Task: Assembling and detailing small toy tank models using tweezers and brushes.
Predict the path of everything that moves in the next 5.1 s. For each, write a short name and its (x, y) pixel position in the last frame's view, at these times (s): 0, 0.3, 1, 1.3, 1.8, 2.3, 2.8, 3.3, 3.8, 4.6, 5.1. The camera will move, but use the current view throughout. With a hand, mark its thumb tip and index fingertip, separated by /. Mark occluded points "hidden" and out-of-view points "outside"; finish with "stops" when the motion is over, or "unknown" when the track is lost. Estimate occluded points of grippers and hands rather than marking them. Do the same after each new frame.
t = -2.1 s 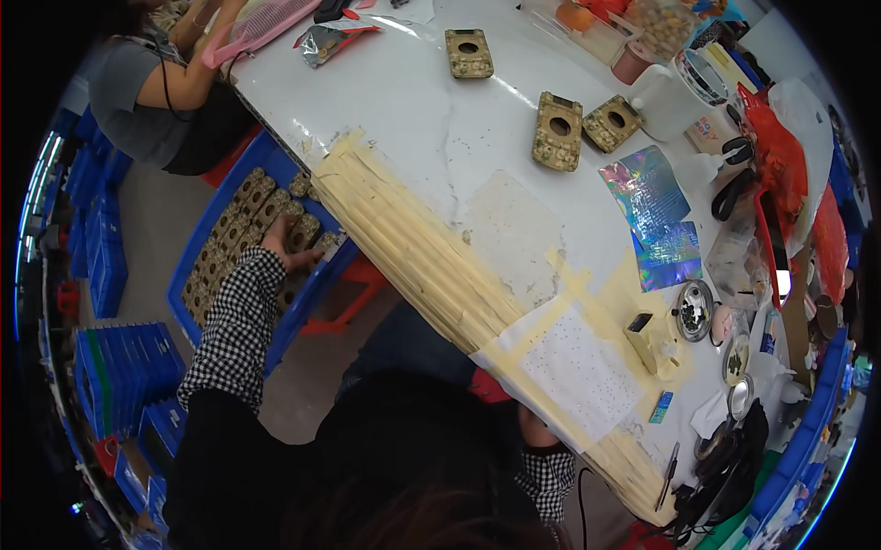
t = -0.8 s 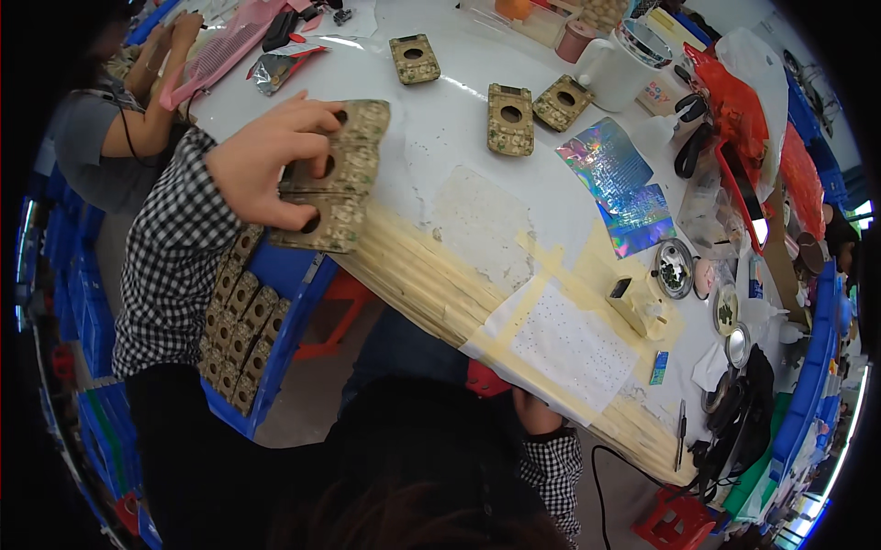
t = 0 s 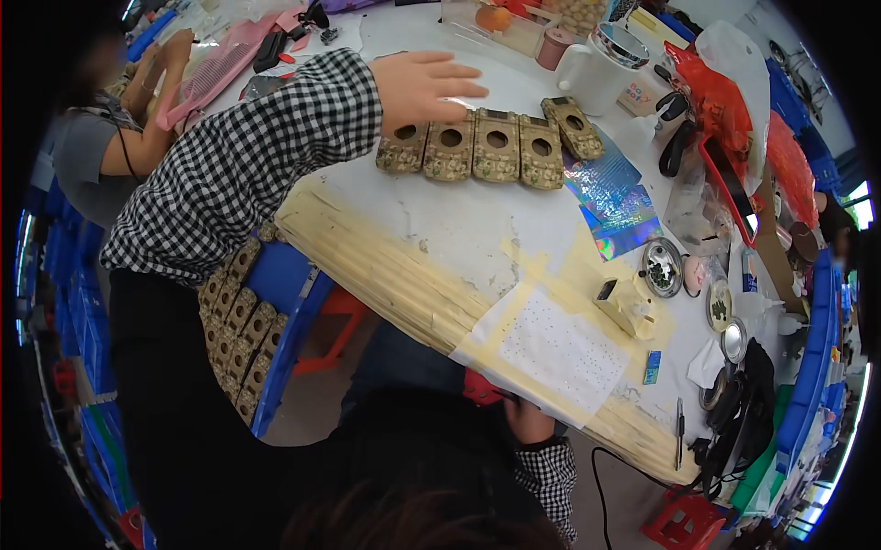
camouflage toy tank hull: (403, 79) (406, 81) (459, 134) (481, 149) (450, 145) (340, 137) (356, 132) (319, 107) (592, 144) (608, 213) (607, 223)
black tweezers: hidden hidden hidden hidden hidden hidden hidden (638, 508) (719, 375) (673, 356) (668, 355)
left hand: (424, 104)/(443, 105) (426, 66)/(394, 32) (515, 115)/(482, 123) (532, 143)/(478, 142) (494, 141)/(459, 135) (367, 143)/(355, 102) (377, 127)/(347, 87) (328, 103)/(311, 74) (623, 134)/(633, 143) (614, 174)/(627, 195) (608, 183)/(623, 209)
right hand: (509, 390)/(514, 370) (512, 392)/(520, 371) (506, 380)/(517, 357) (503, 389)/(509, 373) (499, 389)/(505, 373) (502, 382)/(508, 364) (497, 414)/(498, 398) (628, 501)/(593, 477) (708, 351)/(706, 342) (649, 331)/(665, 316) (649, 325)/(663, 315)

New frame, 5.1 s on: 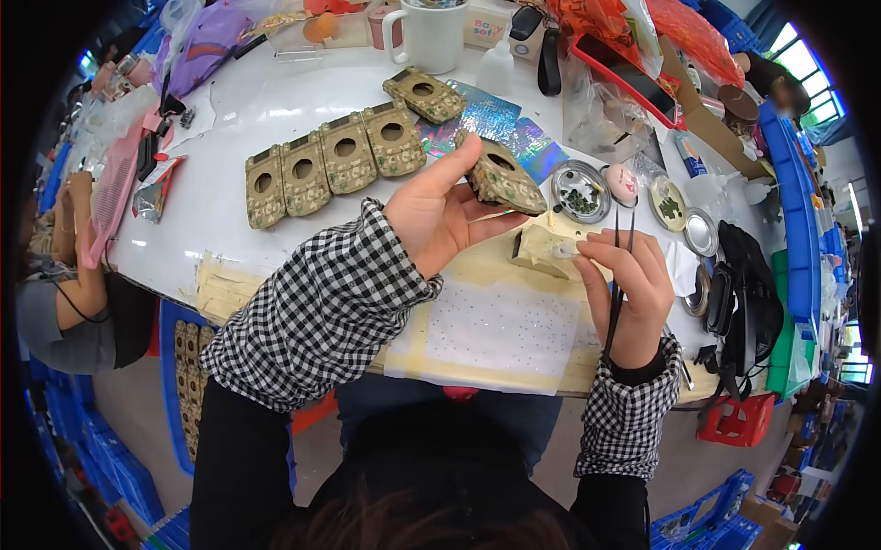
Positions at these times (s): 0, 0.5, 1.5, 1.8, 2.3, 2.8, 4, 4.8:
camouflage toy tank hull: (501, 173) (525, 211) (532, 214) (513, 190) (484, 153) (483, 159) (488, 166) (487, 166)
black tweezers: (618, 286) (641, 280) (638, 276) (648, 289) (636, 322) (521, 349) hidden (517, 349)
small glue applicator stick: (573, 252) (581, 232) (581, 230) (574, 255) stops
left hand: (470, 136)/(506, 153) (492, 160)/(534, 183) (497, 168)/(537, 187) (479, 147)/(517, 160) (442, 117)/(480, 124) (448, 124)/(479, 131) stops
right hand: (585, 261)/(593, 246) (593, 238)/(604, 228) (599, 234)/(602, 229) (619, 242)/(627, 242) (629, 346)/(619, 258) (482, 355)/(482, 330) unknown

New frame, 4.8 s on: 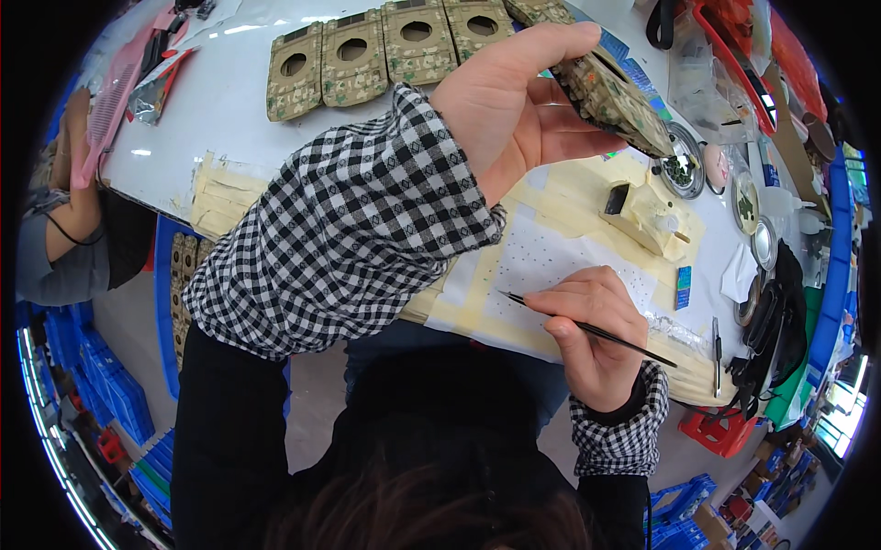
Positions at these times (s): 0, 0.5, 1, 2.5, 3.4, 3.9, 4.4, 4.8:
camouflage toy tank hull: (614, 95) (616, 97) (617, 97) (617, 100) (573, 202) (577, 215) (568, 206) (567, 205)
black tweezers: (589, 327) (586, 324) (588, 322) (550, 368) (664, 323) (642, 318) (631, 315) (657, 316)
left hand: (584, 33)/(608, 58) (590, 35)/(606, 62) (587, 34)/(611, 62) (590, 32)/(610, 61) (580, 182)/(601, 198) (597, 214)/(601, 220) (585, 207)/(585, 214) (581, 207)/(578, 213)
right hand: (534, 321)/(540, 299) (532, 318)/(537, 296) (535, 316)/(540, 293) (513, 349)/(521, 317) (627, 289)/(658, 255) (608, 293)/(632, 254) (596, 289)/(617, 250) (604, 297)/(632, 243)

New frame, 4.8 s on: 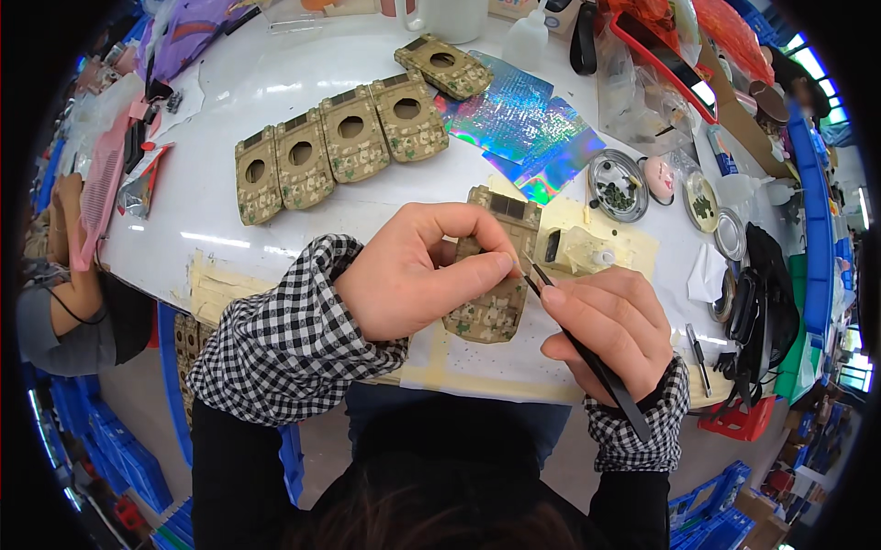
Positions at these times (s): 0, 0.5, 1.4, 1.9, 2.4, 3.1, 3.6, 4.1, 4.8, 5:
black tweezers: (588, 352) (610, 344) (594, 353) (628, 308) (636, 296) stops
left hand: (504, 268)/(506, 272) (507, 267)/(515, 272) (507, 278)/(507, 278) (513, 256)/(530, 256) (518, 265)/(536, 257) stops
right hand: (537, 344)/(548, 294) (548, 344)/(567, 287) (558, 320)/(555, 301) (599, 311)/(596, 267) (626, 290)/(592, 263) (629, 285)/(593, 262) (633, 285)/(597, 259) (631, 283)/(593, 260) stops

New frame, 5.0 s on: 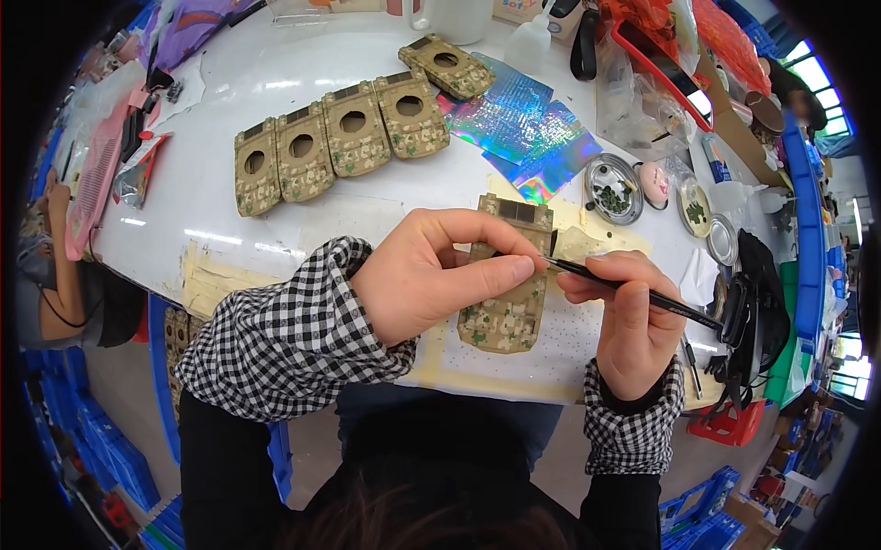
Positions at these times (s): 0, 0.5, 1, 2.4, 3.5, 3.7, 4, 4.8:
camouflage toy tank hull: (507, 275) (507, 276) (505, 273) hidden (510, 262) (509, 262) (509, 261) (514, 245)
black tweezers: (633, 290) (631, 292) (620, 306) (640, 291) (645, 298) (651, 284) (652, 277) (614, 311)
right hand: (626, 283)/(589, 261) (618, 288)/(586, 262) (591, 307)/(579, 266) (642, 286)/(593, 262) (659, 295)/(603, 273) (670, 274)/(613, 258) (675, 263)/(615, 254) (587, 299)/(555, 282)

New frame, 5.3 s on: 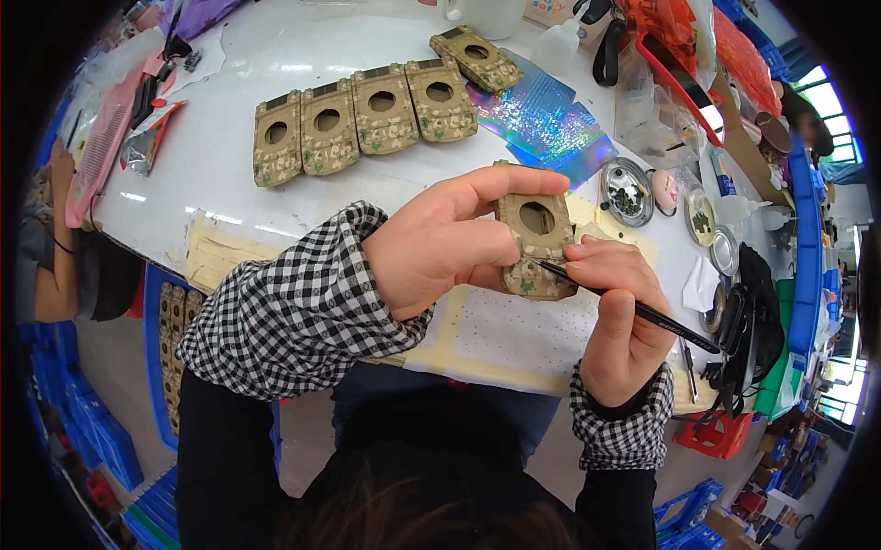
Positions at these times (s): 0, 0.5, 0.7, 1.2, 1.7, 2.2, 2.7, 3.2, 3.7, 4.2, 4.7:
black tweezers: (625, 302) (625, 305) (621, 307) (618, 310) (591, 362) (577, 361) (577, 362) (577, 363) (577, 364) (578, 366) hidden
right hand: (602, 290)/(575, 269) (597, 291)/(573, 271) (592, 293)/(571, 272) (590, 300)/(570, 275) (532, 355)/(547, 294) (522, 353)/(539, 297) unknown

